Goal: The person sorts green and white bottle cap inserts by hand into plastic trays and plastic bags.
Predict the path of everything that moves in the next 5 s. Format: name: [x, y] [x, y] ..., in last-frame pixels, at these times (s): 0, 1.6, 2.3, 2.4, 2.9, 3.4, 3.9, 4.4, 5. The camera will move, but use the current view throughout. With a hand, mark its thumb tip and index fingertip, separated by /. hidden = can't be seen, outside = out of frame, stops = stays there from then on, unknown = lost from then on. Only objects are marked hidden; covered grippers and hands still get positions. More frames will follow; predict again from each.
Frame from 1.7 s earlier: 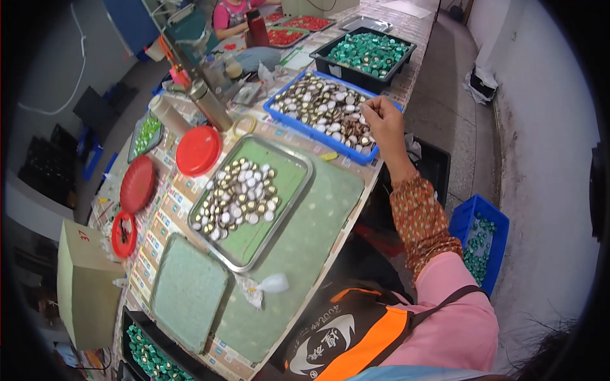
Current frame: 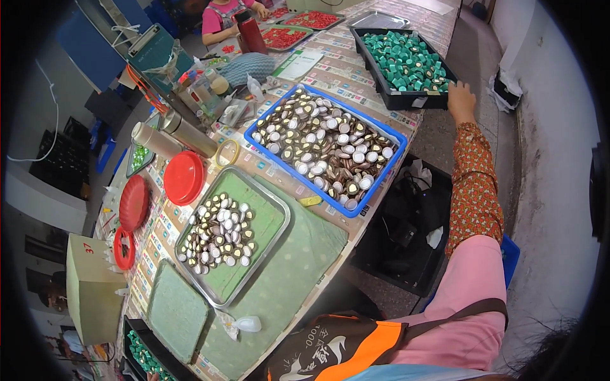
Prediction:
black bin of green caps: [148, 354] [148, 354] [148, 354] [148, 354] [148, 354] [148, 354] [148, 354] [148, 354] outside
black bin of green caps: [405, 65] [394, 53] [386, 48] [383, 49] [392, 50] stops
blue basket of white and gold inserts: [324, 148] [324, 148] [324, 148] [324, 148] [323, 148] [323, 152] [319, 158] [285, 172] [285, 172]
right hand: [450, 92]/[448, 85] [426, 82]/[425, 78] [421, 70]/[422, 67] [410, 68]/[415, 62] [348, 103]/[359, 104] [345, 108]/[354, 110] [339, 118]/[348, 117] [276, 221]/[264, 217] [204, 364]/[213, 362]

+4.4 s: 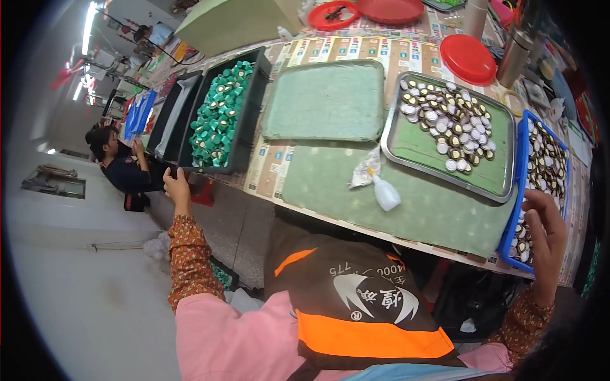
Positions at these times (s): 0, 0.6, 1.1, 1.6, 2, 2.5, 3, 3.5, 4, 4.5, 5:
black bin of green caps: [222, 114] [235, 109] [230, 112] [224, 109] [222, 111] [218, 110] [226, 124] [509, 153] [587, 235] [582, 242] [578, 246]
left hand: [179, 168]/[167, 169] [187, 143]/[180, 142] [191, 144]/[187, 142] [192, 134]/[192, 136] [196, 120]/[195, 124] [195, 120]/[189, 127] [179, 131]/[185, 129] [413, 52]/[427, 58] unknown
right hand: [532, 214]/[528, 197] [311, 164]/[314, 171] [261, 166]/[269, 170] [236, 164]/[247, 163] [232, 153]/[241, 152] [237, 136]/[244, 135] [268, 150]/[270, 147] [553, 289]/[556, 252] unknown

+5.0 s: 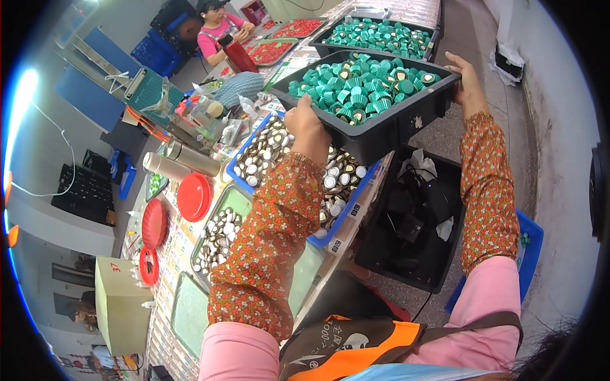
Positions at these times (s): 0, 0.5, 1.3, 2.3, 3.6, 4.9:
black bin of green caps: [364, 95] [363, 104] [341, 90] [378, 107] [330, 185] [330, 185]
pale green tray: [189, 314] [189, 314] [189, 314] hidden [199, 323] [203, 326]
left hand: [305, 92]/[309, 101] [318, 96]/[311, 108] [321, 98]/[320, 103] [256, 175]/[266, 161] [219, 341]/[214, 334] [226, 346]/[222, 337]
right hand: [446, 54]/[442, 65] [438, 109]/[451, 107] [412, 88]/[411, 83] [418, 83]/[425, 86] [297, 292]/[289, 293] [302, 291]/[297, 288]

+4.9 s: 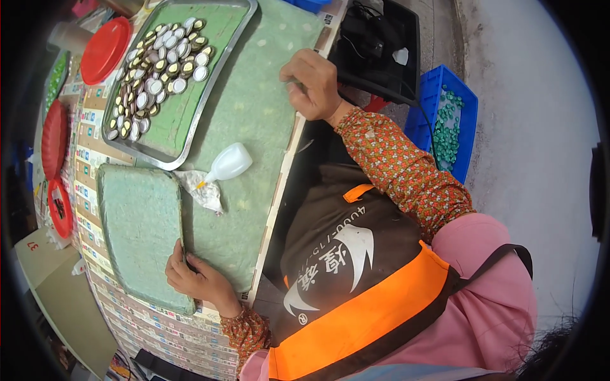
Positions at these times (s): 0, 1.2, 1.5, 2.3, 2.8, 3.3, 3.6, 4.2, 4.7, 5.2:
pale green tray: [143, 236] [143, 228] [143, 226] [141, 225] [146, 237] [79, 242] [163, 4] [497, 166] [469, 137] [459, 181]
left hand: [188, 255]/[177, 242] [188, 262]/[180, 246] [189, 260]/[180, 245] [186, 259]/[179, 248] [185, 260]/[179, 256] [129, 301]/[122, 303] [129, 188]/[105, 161] [469, 110]/[483, 121] [444, 147]/[434, 142] [399, 141]/[395, 137]
right hand: [294, 84]/[289, 78] [298, 87]/[287, 83] [286, 147]/[280, 133] [407, 144]/[418, 145] [436, 122]/[442, 130] [382, 105]/[380, 110] [474, 104]/[417, 90] [495, 199]/[498, 198] [448, 159]/[448, 161] [464, 200]/[468, 203]

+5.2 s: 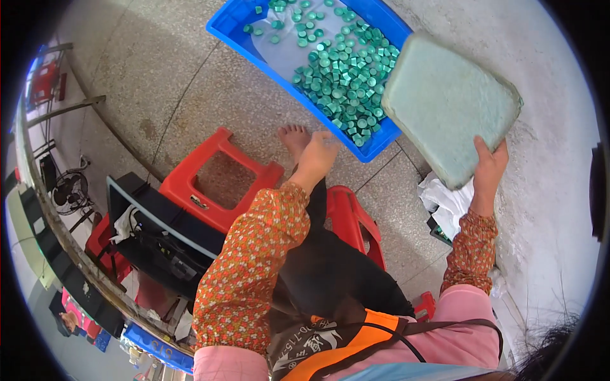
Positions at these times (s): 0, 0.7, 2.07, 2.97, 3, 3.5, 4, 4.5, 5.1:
pale green tray: [450, 107] [313, 6] [291, 45] [309, 33] stops
handful of green caps: hidden hidden hidden hidden hidden [346, 87] [323, 46] hidden hidden
handful of green caps: hidden hidden hidden hidden hidden hidden hidden [348, 75] [322, 54]
left hand: [334, 142]/[327, 135] [329, 121]/[318, 120] [333, 90]/[313, 87] [347, 96]/[323, 95] [347, 96]/[323, 96] [332, 80]/[332, 84] [306, 47]/[313, 52] [324, 73]/[320, 81] [307, 44]/[323, 42]
right hand: [479, 136]/[488, 123] [350, 3]/outside outside [379, 75]/[390, 67] [375, 79]/[387, 72] [357, 68]/[356, 66] [340, 21]/[341, 13] [357, 50]/[368, 38] [317, 30]/[318, 23]

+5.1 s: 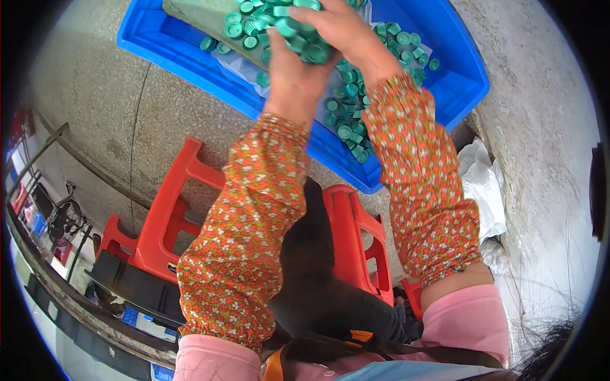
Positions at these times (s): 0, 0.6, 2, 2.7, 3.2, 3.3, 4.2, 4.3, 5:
handful of green caps: hidden hidden [337, 80] [335, 61] hidden hidden hidden hidden hidden
handful of green caps: hidden hidden hidden hidden [372, 105] [372, 105] [369, 109] [342, 101] hidden
left hand: [275, 26]/[306, 16] [354, 101]/[330, 107] [320, 73]/[302, 73] [318, 53]/[336, 50] [309, 69]/[300, 65] [328, 84]/[319, 81] [358, 93]/[357, 96] [341, 103]/[340, 94] [267, 50]/[260, 47]
right hand: [289, 2]/outside [381, 90]/[395, 74] [343, 61]/[346, 45] [326, 52]/[332, 40] [380, 32]/[387, 17] [392, 53]/[397, 40] [365, 101]/[372, 93] [337, 94]/[343, 88] outside

